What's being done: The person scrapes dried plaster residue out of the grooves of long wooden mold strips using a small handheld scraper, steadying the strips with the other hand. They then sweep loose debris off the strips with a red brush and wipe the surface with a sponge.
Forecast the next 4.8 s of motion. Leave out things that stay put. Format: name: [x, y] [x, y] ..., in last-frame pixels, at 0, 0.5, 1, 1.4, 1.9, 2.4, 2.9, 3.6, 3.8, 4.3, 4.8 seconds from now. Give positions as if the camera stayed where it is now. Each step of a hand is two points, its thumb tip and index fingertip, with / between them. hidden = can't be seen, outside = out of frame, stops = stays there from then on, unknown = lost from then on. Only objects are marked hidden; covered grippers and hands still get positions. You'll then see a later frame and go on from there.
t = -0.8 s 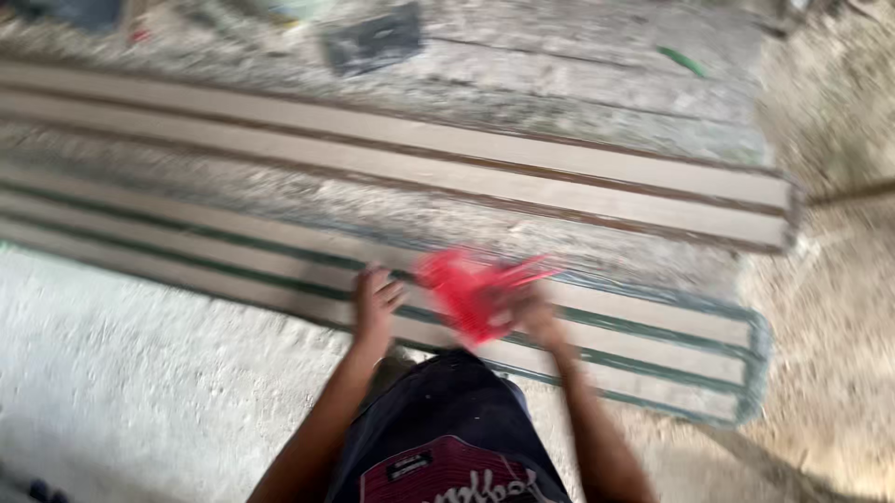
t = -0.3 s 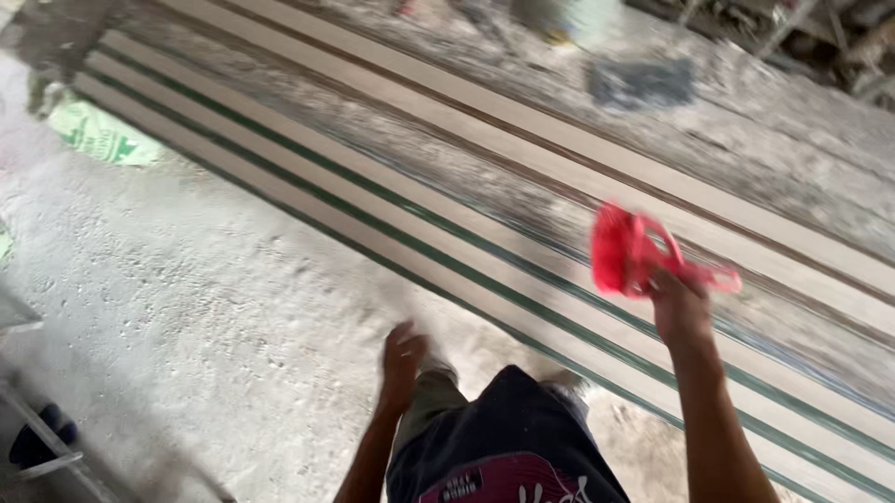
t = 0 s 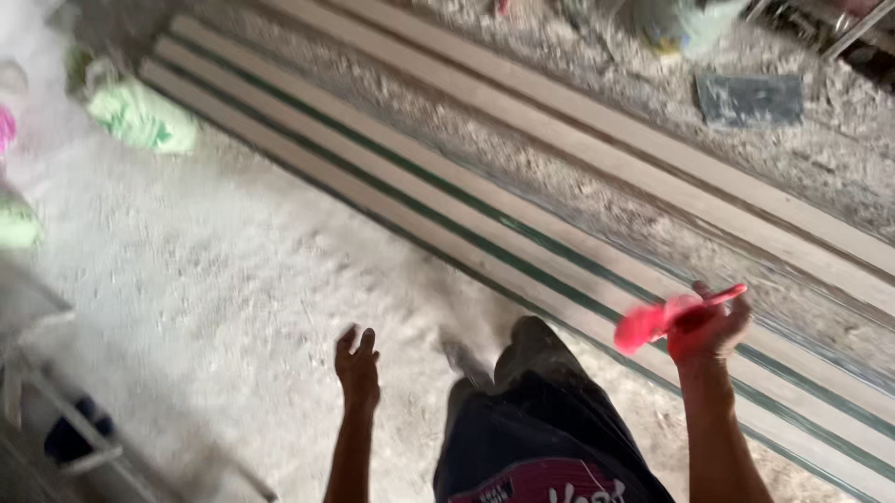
red hand brush: [668, 317] [622, 223] [599, 249] [629, 273] [571, 346] [554, 403] [550, 423] [621, 241] [542, 186] [428, 221] [393, 193]
long brown-striped mold strip: [622, 148] [622, 148] [603, 192] [650, 229] [611, 306] [614, 360] [551, 321] [497, 275] stops
left hand: [366, 331]/[366, 332] [365, 207]/[371, 208] [373, 82]/[387, 89] [361, 74]/[373, 78] [358, 99]/[366, 109] [337, 154]/[340, 164] [312, 213]/[311, 222] [282, 234]/[282, 241] [274, 228]/[275, 235] [213, 206]/[223, 213] [328, 135]/[377, 160]
right hand: [726, 297]/[688, 292] [657, 177]/[626, 181] [645, 212]/[623, 216] [711, 247]/[689, 251] [657, 321]/[632, 328] [638, 386]/[609, 389] [613, 406]/[600, 420] [633, 255]/[627, 241] [549, 200]/[549, 193] [444, 221]/[448, 234] [353, 151]/[369, 135]

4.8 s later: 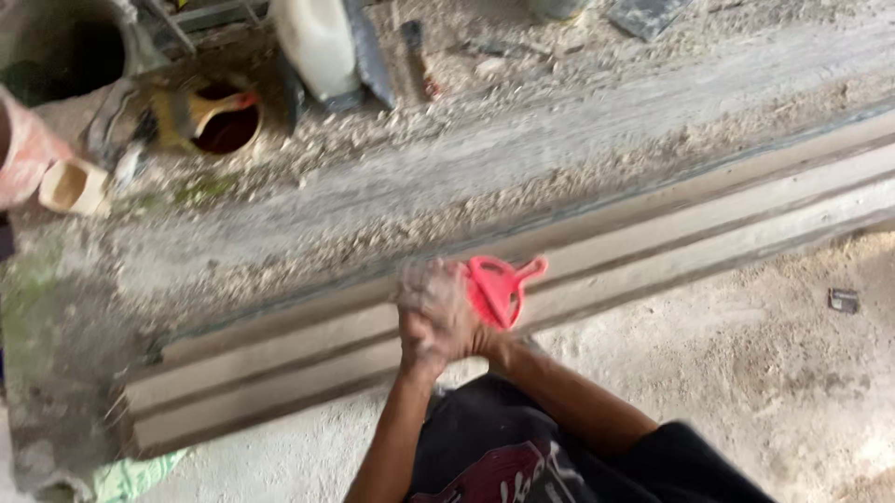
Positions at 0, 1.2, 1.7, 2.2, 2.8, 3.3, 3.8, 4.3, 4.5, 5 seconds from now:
dark rectangular scraper plate: [646, 14] [639, 52] [515, 139] [186, 254] [167, 249] [251, 212] [259, 243] [233, 286] [382, 213] [304, 283]
left hand: [402, 301]/[451, 279] [438, 297]/[439, 295] [360, 362]/[369, 352] outside/[179, 491] outside [1, 486]/[32, 471] outside/[12, 456] [27, 434]/[49, 416] [8, 434]/[27, 421] [139, 387]/[146, 375]
right hand: [421, 292]/[418, 267] [628, 68]/[645, 53] [517, 168]/[525, 148] [229, 283]/[213, 273] [175, 279]/[160, 247] [270, 265]/[265, 232] [276, 271]/[276, 246] [264, 305]/[267, 291] [394, 245]/[406, 233] [331, 312]/[330, 291]

